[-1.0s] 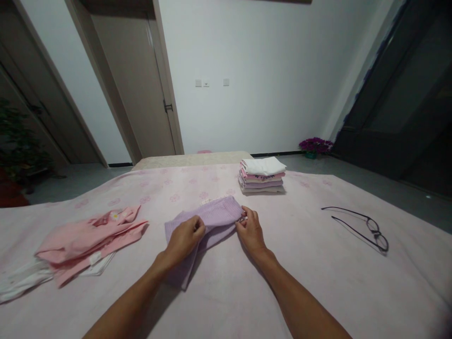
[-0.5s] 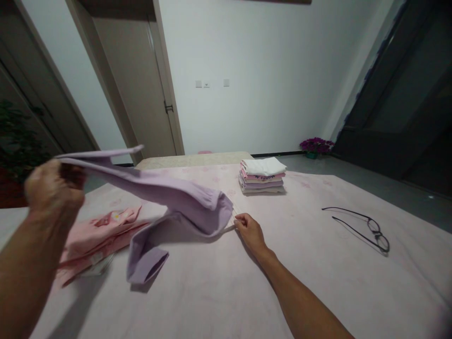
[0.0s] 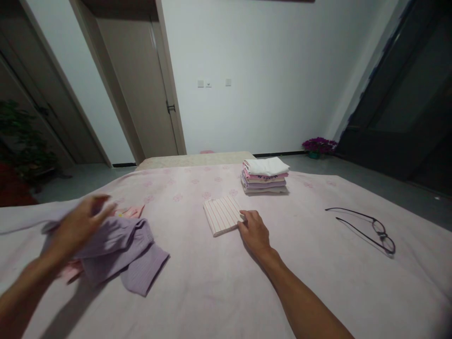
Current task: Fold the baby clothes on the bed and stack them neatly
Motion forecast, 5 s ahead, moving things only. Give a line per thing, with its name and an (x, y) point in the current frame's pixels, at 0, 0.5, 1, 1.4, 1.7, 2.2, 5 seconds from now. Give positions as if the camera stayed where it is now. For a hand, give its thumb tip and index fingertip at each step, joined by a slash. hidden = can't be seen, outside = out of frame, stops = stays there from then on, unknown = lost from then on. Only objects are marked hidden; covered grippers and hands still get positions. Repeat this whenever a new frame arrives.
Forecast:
lilac baby pants: (113, 245) (92, 235) (92, 231) stops
pink-striped white baby garment: (223, 214) (223, 214) (205, 224) (211, 219) (202, 218) (196, 217) (66, 238)
white and pale pink baby shirt: (267, 166) (267, 166) (267, 166) (267, 166) (267, 166) (267, 166) (244, 182)
left hand: (131, 219)/(126, 209) (119, 233)/(126, 235) (160, 227)/(164, 224) (194, 235)/(194, 237) (169, 205)/(168, 208) (155, 201)/(159, 192) (110, 237)/(113, 223)
right hand: (242, 221)/(241, 214) (240, 218)/(238, 216) (241, 220)/(240, 212) (245, 223)/(244, 218) (244, 224)/(242, 220) (226, 231)/(223, 229) (252, 169)/(248, 174)

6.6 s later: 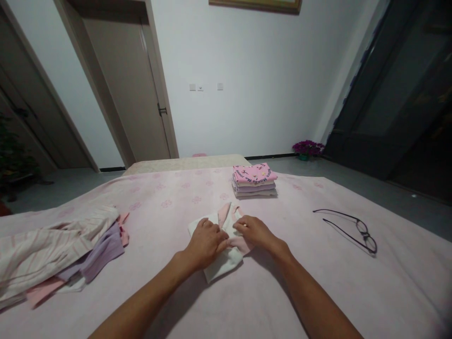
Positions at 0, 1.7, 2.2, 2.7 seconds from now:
white and pale pink baby shirt: (225, 241) hidden hidden (31, 246)
pink baby shirt with dark lettering: (254, 173) (252, 173) (239, 177) (222, 246)
right hand: (234, 230)/(237, 234) (254, 184)/(251, 176) (250, 165)/(248, 169) (225, 234)/(227, 227)

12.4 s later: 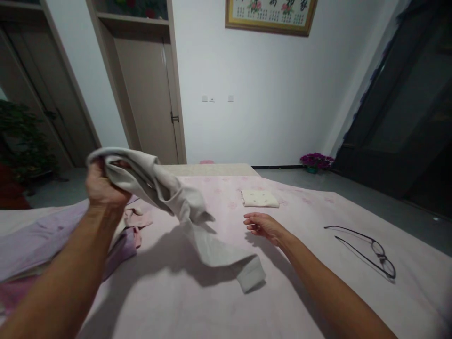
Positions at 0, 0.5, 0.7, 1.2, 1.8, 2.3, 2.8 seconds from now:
grey long-sleeved baby shirt: hidden hidden (112, 229) (91, 220) (115, 219) stops
cream baby shirt with purple collar: (260, 198) (260, 198) (257, 196) (247, 193) (235, 237) (222, 242) (213, 237)
right hand: (249, 220)/(247, 217) (259, 213)/(256, 207) (260, 204)/(256, 200) (255, 184)/(256, 186) (245, 231)/(245, 227) (232, 212)/(226, 218) (254, 230)/(242, 219)

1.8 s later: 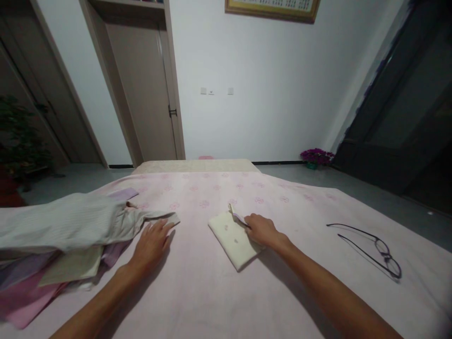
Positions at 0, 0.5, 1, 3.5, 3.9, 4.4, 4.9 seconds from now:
cream baby shirt with purple collar: (235, 237) (222, 246) (211, 241) (36, 239) stops
left hand: (165, 237)/(172, 225) (213, 233)/(205, 214) (168, 203)/(174, 204) (109, 256)/(125, 244) (115, 253)/(127, 245) (119, 253)/(126, 246) (144, 248)/(154, 233)
right hand: (246, 230)/(245, 226) (233, 212)/(226, 218) (256, 232)/(243, 219) (255, 244)/(248, 243) stops

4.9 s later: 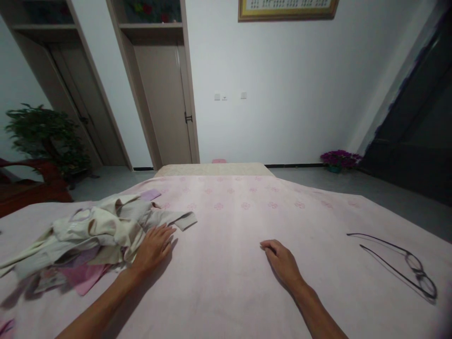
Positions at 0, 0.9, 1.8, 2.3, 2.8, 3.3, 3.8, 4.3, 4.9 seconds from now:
grey long-sleeved baby shirt: (143, 217) (158, 199) (188, 224) (224, 229) (226, 240) (236, 238) (236, 210) (243, 241) (237, 245)
cream baby shirt with purple collar: (99, 227) (129, 198) (124, 238) (119, 236) (112, 234) (108, 235) stops
left hand: (169, 243)/(177, 231) (134, 178)/(131, 178) (153, 242)/(155, 237) unknown
right hand: (268, 249)/(261, 247) (268, 249)/(261, 246) (212, 244)/(214, 228) (275, 211)/(271, 207) (287, 247)/(283, 236) (295, 243)/(289, 237) (312, 208)/(306, 206) (301, 185)/(298, 187) (278, 192)/(279, 190)

